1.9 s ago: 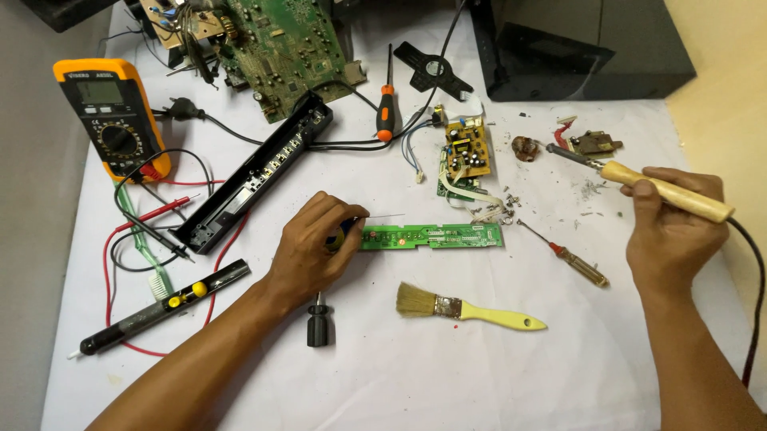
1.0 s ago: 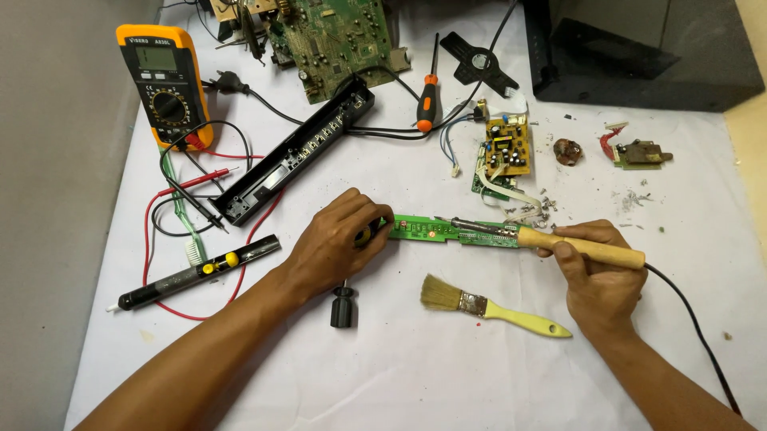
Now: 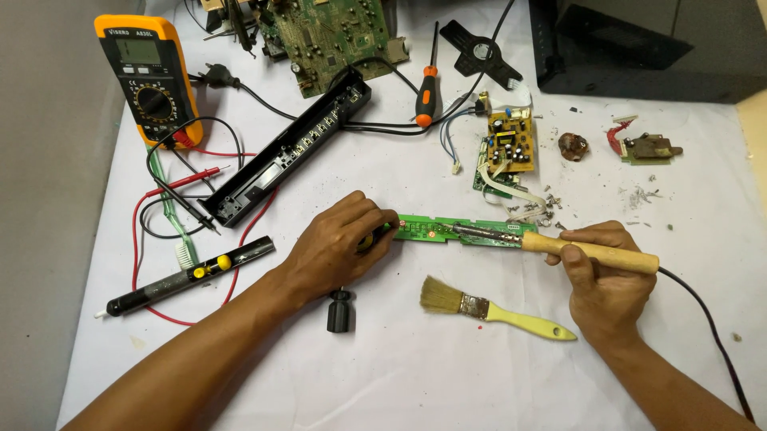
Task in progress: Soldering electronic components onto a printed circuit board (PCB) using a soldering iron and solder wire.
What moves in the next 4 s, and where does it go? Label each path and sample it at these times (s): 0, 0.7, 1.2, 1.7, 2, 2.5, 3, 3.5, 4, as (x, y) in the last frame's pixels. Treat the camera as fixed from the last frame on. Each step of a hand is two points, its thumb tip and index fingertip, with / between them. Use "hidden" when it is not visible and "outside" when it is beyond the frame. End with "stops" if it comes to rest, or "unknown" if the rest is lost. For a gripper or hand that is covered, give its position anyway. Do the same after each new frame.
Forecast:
wooden-handled soldering iron: (552, 245) (539, 249) stops
right hand: (568, 243)/(570, 240) (555, 250)/(557, 241) stops

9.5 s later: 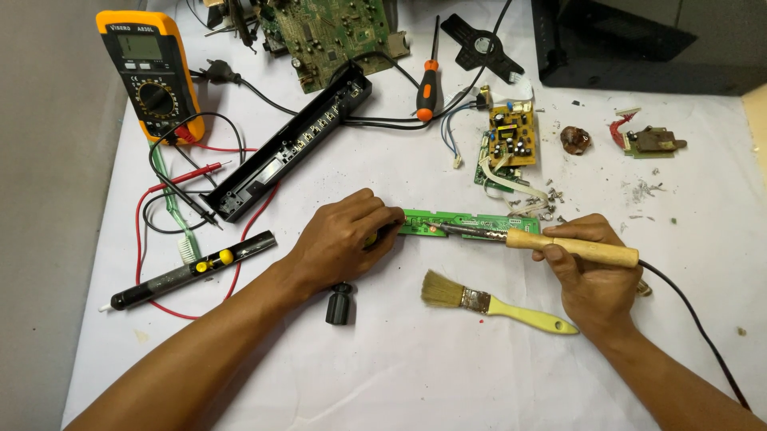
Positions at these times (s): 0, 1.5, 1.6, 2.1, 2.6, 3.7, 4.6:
blue and yellow solder wire spool: (374, 236) (366, 223) (365, 222) (361, 224) (362, 230) stops
left hand: (398, 225)/(401, 217) (379, 221)/(384, 213) (382, 215)/(384, 211) (390, 213)/(389, 206) (388, 219)/(388, 215) stops

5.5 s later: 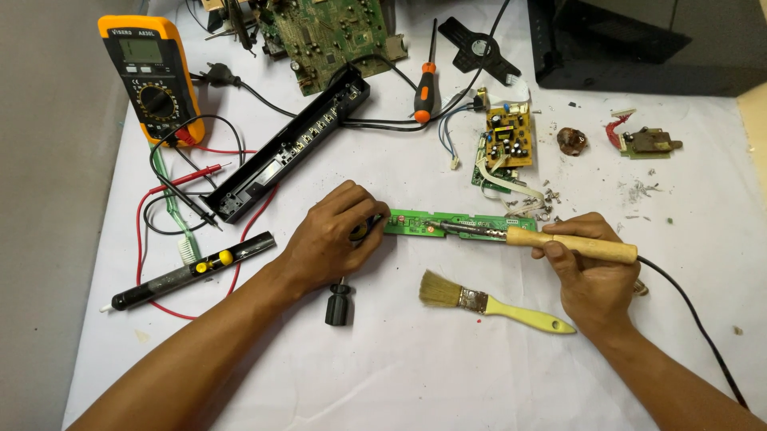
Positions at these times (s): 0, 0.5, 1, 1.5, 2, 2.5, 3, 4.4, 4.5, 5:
wooden-handled soldering iron: (533, 239) (531, 221) (528, 231) (525, 233) (525, 233) (525, 233) (526, 234) (528, 232) (525, 231) (520, 232)
right hand: (550, 240)/(549, 231) (554, 216)/(548, 213) (547, 224)/(543, 224) (542, 227)/(541, 226) (544, 226)/(542, 226) (543, 228)/(542, 229) (544, 228)/(542, 228) (546, 225)/(545, 224) (545, 226)/(542, 225) (538, 229)/(538, 227)

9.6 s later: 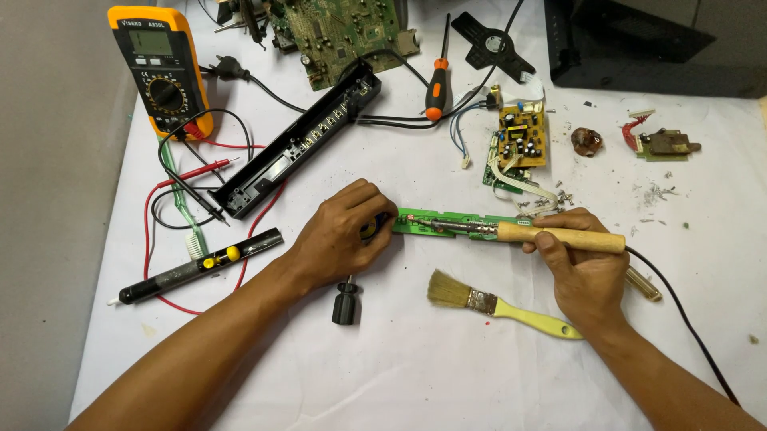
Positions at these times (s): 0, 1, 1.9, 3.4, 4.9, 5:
wooden-handled soldering iron: (524, 235) (523, 234) (546, 226) (585, 220) (574, 234) (571, 236)
long narrow green circuit board: (464, 224) (464, 224) (464, 224) (484, 226) stops
left hand: (392, 219)/(395, 218) (393, 221)/(395, 219) (392, 207)/(392, 205) (405, 238)/(389, 230) (393, 214)/(392, 206) (394, 211)/(393, 203)
right hand: (541, 231)/(540, 224) (541, 232)/(541, 225) (572, 224)/(566, 220) (617, 219)/(608, 215) (606, 233)/(591, 230) (602, 233)/(586, 234)

